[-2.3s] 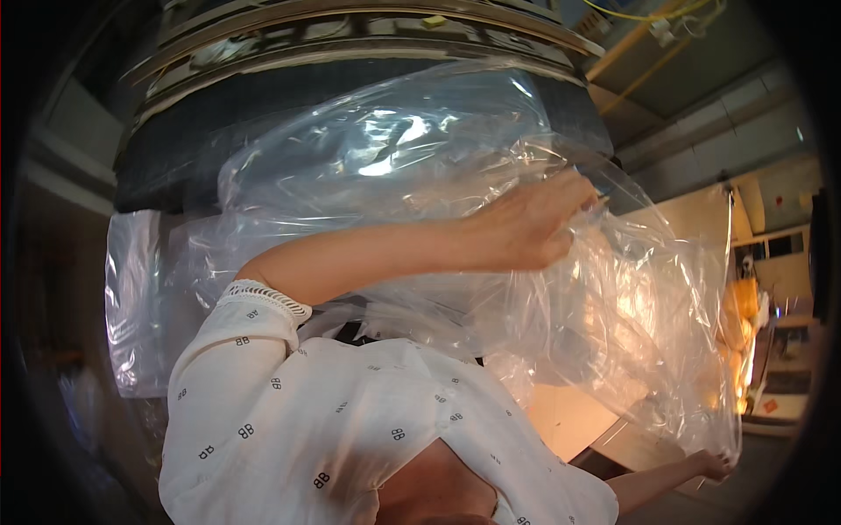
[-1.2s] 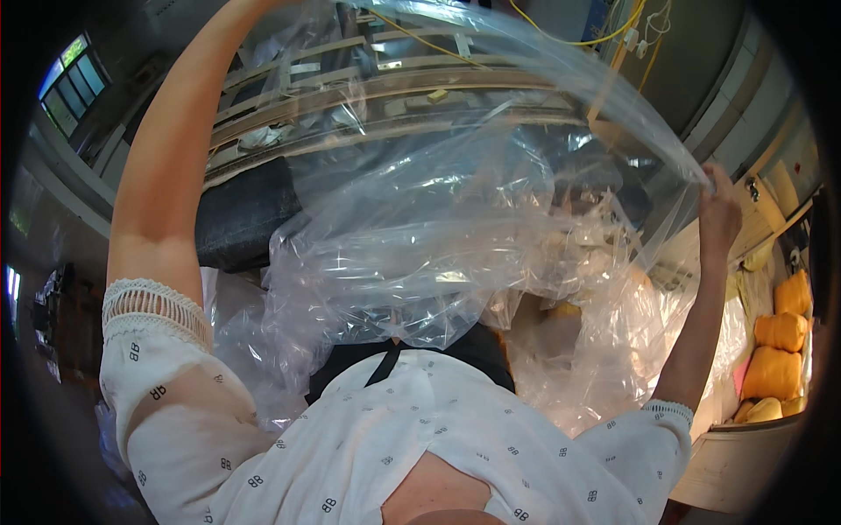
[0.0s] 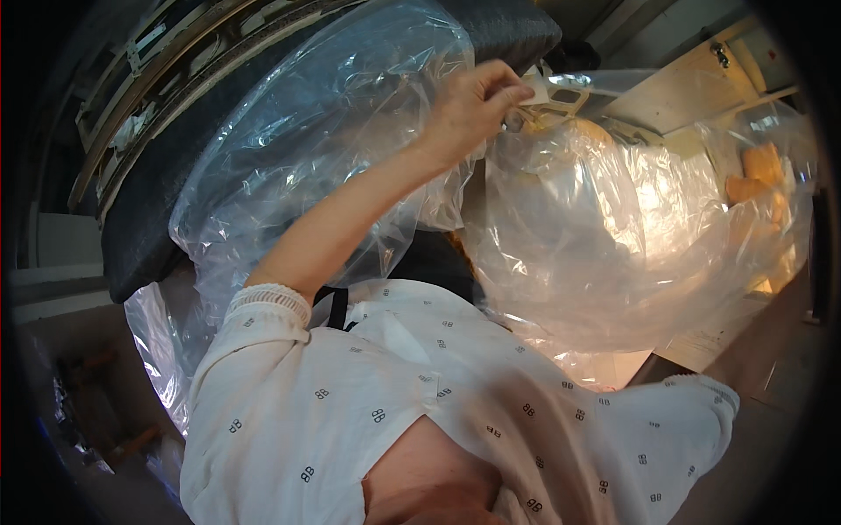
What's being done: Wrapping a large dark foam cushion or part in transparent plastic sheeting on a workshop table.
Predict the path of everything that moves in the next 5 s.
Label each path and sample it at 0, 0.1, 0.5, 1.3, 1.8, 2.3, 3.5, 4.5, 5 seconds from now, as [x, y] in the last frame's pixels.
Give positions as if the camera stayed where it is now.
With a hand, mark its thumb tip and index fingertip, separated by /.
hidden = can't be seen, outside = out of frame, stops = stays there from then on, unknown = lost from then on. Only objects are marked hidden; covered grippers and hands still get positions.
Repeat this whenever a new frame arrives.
large clear plastic bag: [624, 230] [618, 222] [567, 214] stops
large clear plastic bag: [322, 157] [322, 157] [350, 173] [315, 232] [333, 226] [331, 206] [367, 216] [333, 203] [384, 226]
left hand: [528, 100]/[522, 102] [519, 82]/[510, 81] [220, 123]/[213, 118] [206, 339]/[205, 343] [339, 86]/[347, 85] [328, 40]/[332, 37] [408, 75]/[412, 70] unknown

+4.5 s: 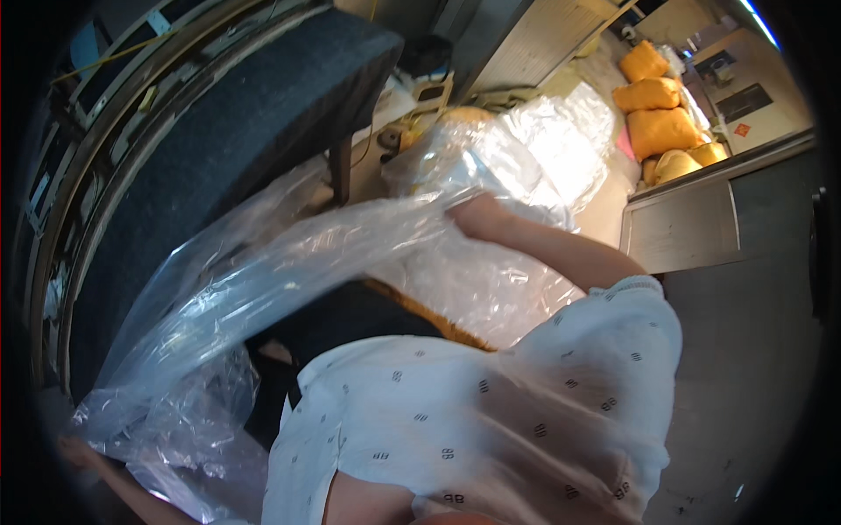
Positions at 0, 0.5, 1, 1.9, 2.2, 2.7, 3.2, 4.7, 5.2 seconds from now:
large clear plastic bag: [250, 302] [294, 296] [290, 257] [235, 255] [215, 313] [237, 278] [197, 317] [227, 270] [232, 251]
right hand: [450, 218]/[445, 216] [586, 211]/[585, 198] [613, 21]/[604, 19] [334, 25]/[338, 12] [296, 22]/[306, 10] [238, 317]/[232, 288] [221, 286]/[215, 270] [432, 75]/[410, 79] outside

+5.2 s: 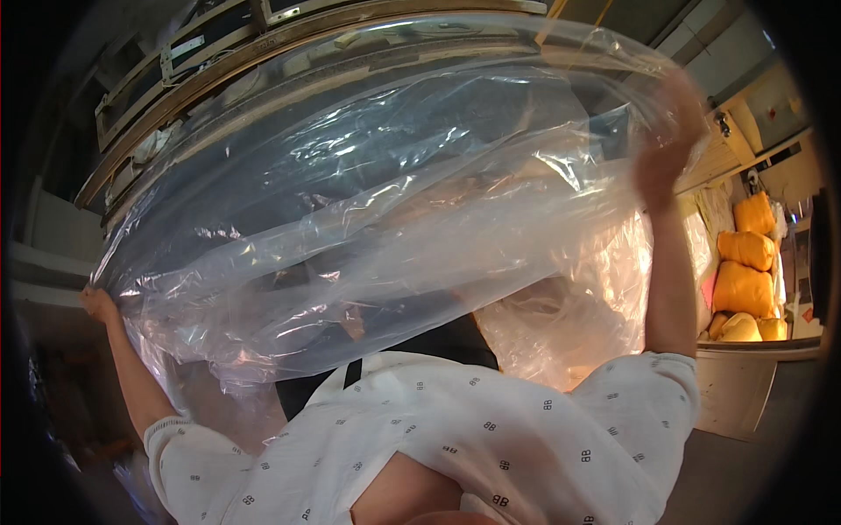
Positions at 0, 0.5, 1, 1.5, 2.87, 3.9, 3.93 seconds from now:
large clear plastic bag: [381, 217] [363, 218] [359, 234] [355, 246] [306, 231] [351, 219] [356, 219]
left hand: [93, 287]/[93, 287] [97, 276]/[95, 276] [91, 292]/[90, 294] [86, 352]/[88, 344] [117, 206]/[118, 211] [77, 260]/[74, 265] [92, 222]/[89, 223]
right hand: [655, 100]/[661, 68] [528, 84]/[539, 66] [524, 85]/[524, 90] [493, 82]/[497, 80] [546, 43]/[555, 43] [547, 88]/[542, 94] [549, 90]/[542, 94]

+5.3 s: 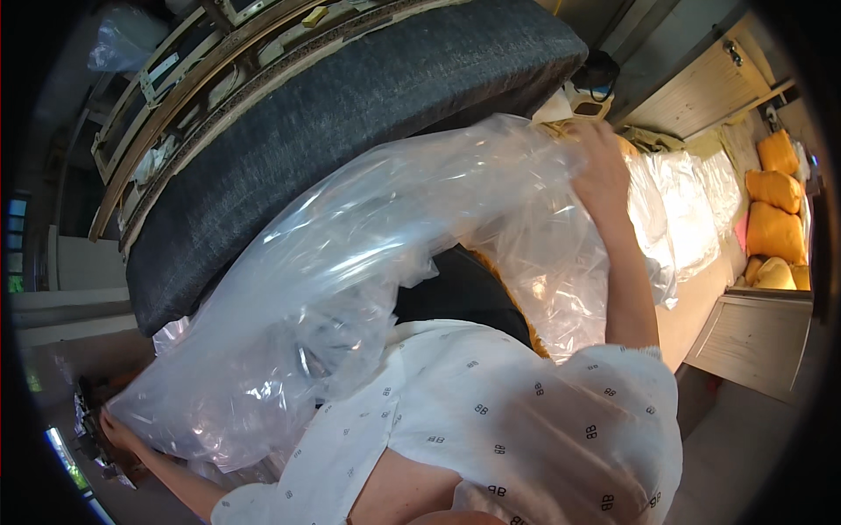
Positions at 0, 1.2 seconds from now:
large clear plastic bag: [322, 276] [374, 214]
left hand: [103, 411]/[100, 410] [133, 338]/[132, 339]
right hand: [584, 160]/[576, 133] [523, 15]/[533, 7]

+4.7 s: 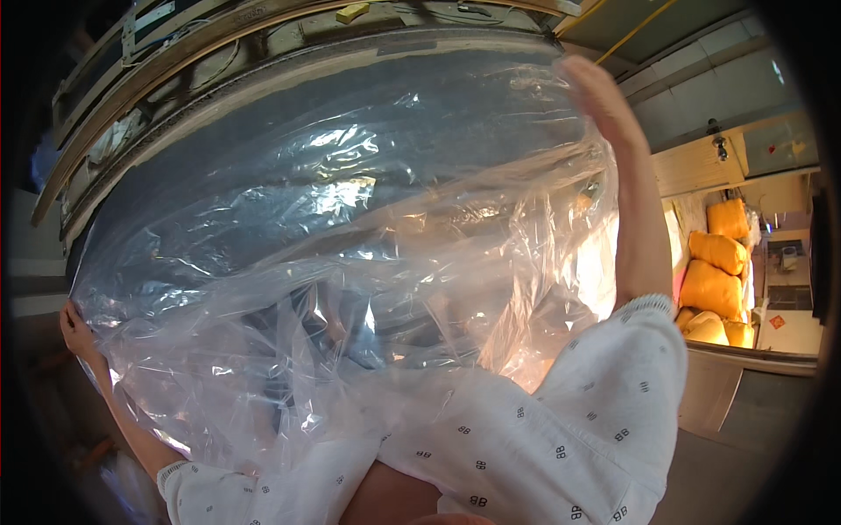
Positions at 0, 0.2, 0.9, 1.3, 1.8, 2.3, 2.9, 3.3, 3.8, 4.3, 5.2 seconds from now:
large clear plastic bag: [342, 256] [340, 259] [324, 262] [324, 241] [328, 232] [323, 229] [362, 244] [384, 247] [300, 313] [309, 310] [373, 345]
left hand: [69, 305]/[67, 300] [61, 327]/[59, 320] [39, 318]/[38, 307] [67, 227]/[68, 224] [63, 228]/[64, 232] [57, 241]/[63, 243] [234, 83]/[224, 64] [427, 120]/[417, 124] [84, 378]/[87, 381] [88, 247]/[88, 248] [111, 239]/[112, 239]
right hand: [576, 68]/[569, 74] [513, 73]/[520, 75] [584, 5]/[579, 6] [545, 43]/[543, 42] [541, 37]/[557, 42] [568, 34]/[559, 41] [568, 97]/[563, 101] [533, 79]/[542, 66] [446, 143]/[437, 135] [515, 125]/[517, 121] [730, 282]/[709, 235]

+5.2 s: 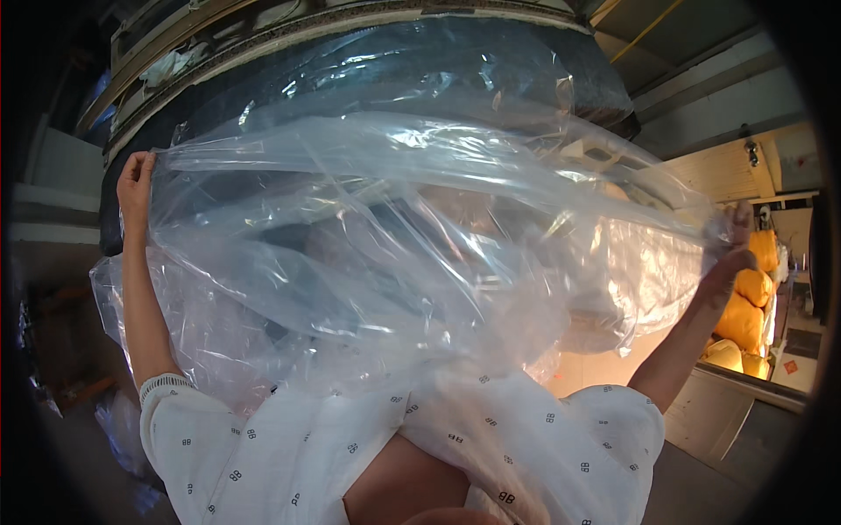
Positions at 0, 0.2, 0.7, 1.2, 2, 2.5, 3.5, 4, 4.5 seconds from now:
large clear plastic bag: [394, 236] [420, 208] [362, 200] [370, 182] [365, 174] [351, 182] [355, 240] [325, 193] [327, 179]
left hand: [150, 154]/[150, 157] [148, 149]/[151, 151] [118, 204]/[117, 203] [117, 200]/[117, 199] [117, 199]/[116, 199] [107, 220]/[106, 217] [178, 367]/[177, 359] [103, 181]/[104, 180] [127, 117]/[123, 118]
right hand: [755, 251]/[734, 208] [784, 143]/[775, 133] [568, 105]/[570, 77] [568, 66]/[568, 69] [570, 48]/[570, 44] [518, 16]/[528, 18] [433, 27]/[431, 17] outside [528, 4]/[534, 10]

